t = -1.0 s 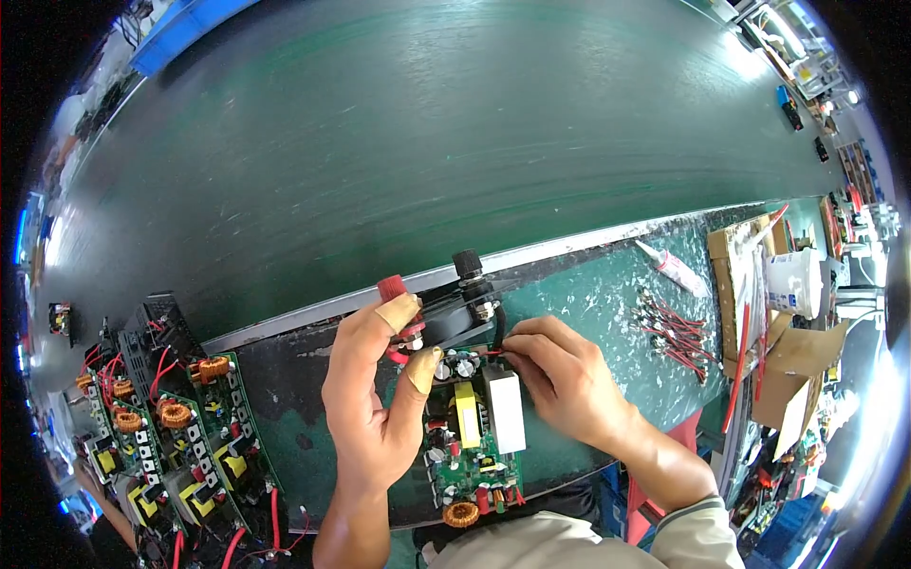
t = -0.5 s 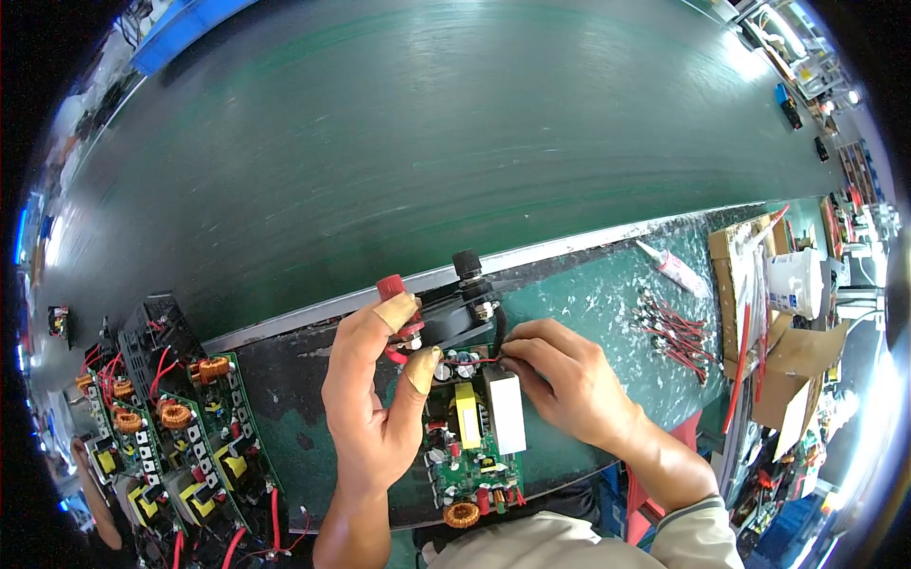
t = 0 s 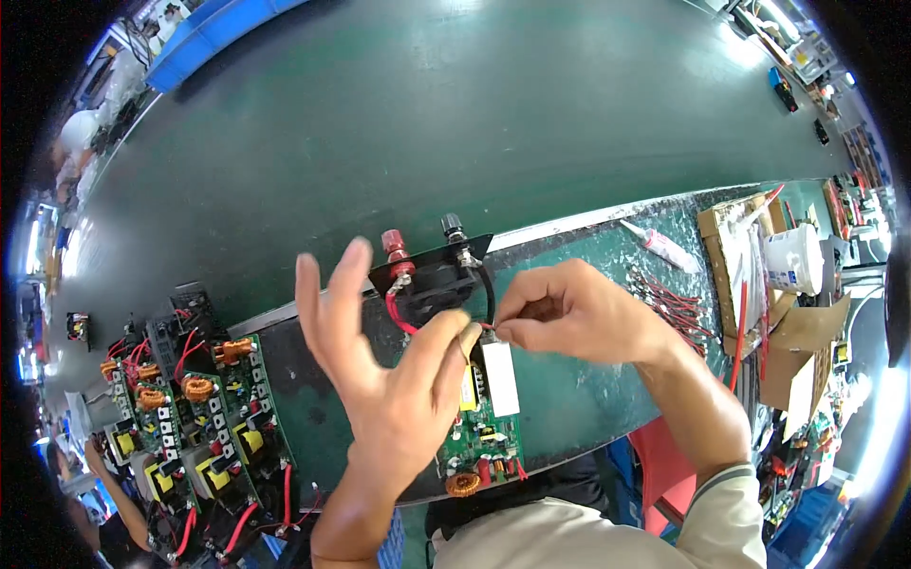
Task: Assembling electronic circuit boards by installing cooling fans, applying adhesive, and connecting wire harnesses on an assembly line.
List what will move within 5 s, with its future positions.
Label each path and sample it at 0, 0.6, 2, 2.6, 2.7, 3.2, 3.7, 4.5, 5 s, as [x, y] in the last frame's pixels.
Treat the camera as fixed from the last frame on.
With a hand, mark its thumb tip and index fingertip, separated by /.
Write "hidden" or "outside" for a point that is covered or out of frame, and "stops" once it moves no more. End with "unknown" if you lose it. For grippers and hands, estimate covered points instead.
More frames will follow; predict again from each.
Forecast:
thin red and black fan wire: [484, 327] [441, 340] hidden hidden hidden [468, 326] [465, 324] stops
left hand: [456, 334]/[449, 315] [445, 359]/[438, 352] [481, 356]/[511, 285] [464, 342]/[496, 280] [464, 333]/[513, 252] [448, 345]/[416, 251] [432, 330]/[408, 266] [406, 338]/[388, 293] [412, 342]/[402, 307]
right hand: [508, 333]/[505, 327] [471, 341]/[466, 336] [514, 333]/[510, 317] [509, 337]/[498, 317] [510, 334]/[508, 319] [514, 333]/[506, 322] [516, 321]/[516, 310] [504, 322]/[500, 308] [498, 321]/[498, 317]

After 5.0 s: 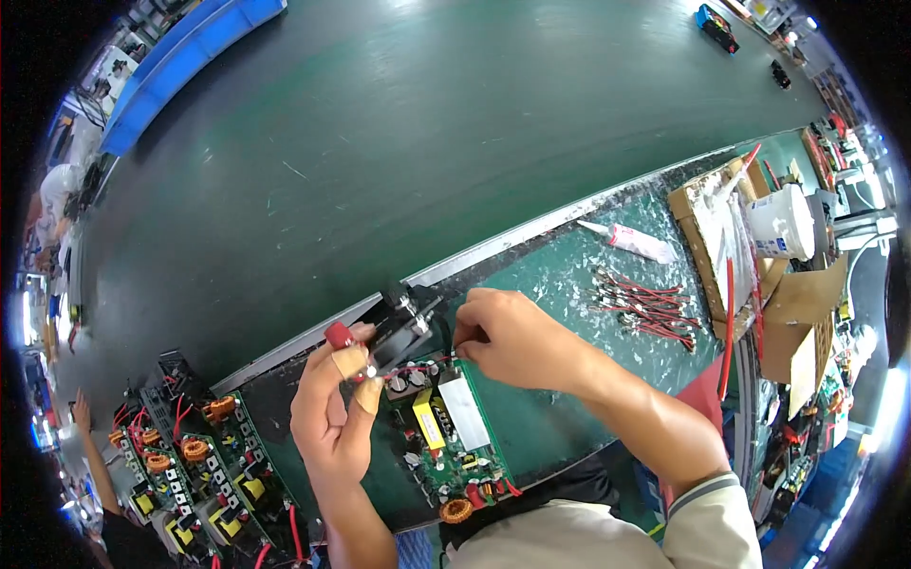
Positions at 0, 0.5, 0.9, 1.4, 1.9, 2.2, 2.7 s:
black fan panel with red and black terminals: [389, 336] [393, 345] [393, 345] [393, 345] [383, 318] [375, 333] [376, 332]
white and pink adhesive tube: [636, 242] [636, 242] [637, 246] [531, 420] [556, 364] [543, 375] [547, 379]
left hand: [375, 385]/[357, 354] [330, 368]/[270, 318] [435, 428]/[339, 345] [500, 437]/[389, 335] [455, 410]/[415, 357] [448, 415]/[412, 365] [443, 416]/[396, 372]
right hand: [465, 344]/[465, 340] [569, 258]/[579, 190] [624, 253]/[631, 215] [577, 379]/[509, 331] [578, 351]/[538, 336] [566, 375]/[527, 360] [578, 380]/[536, 364]

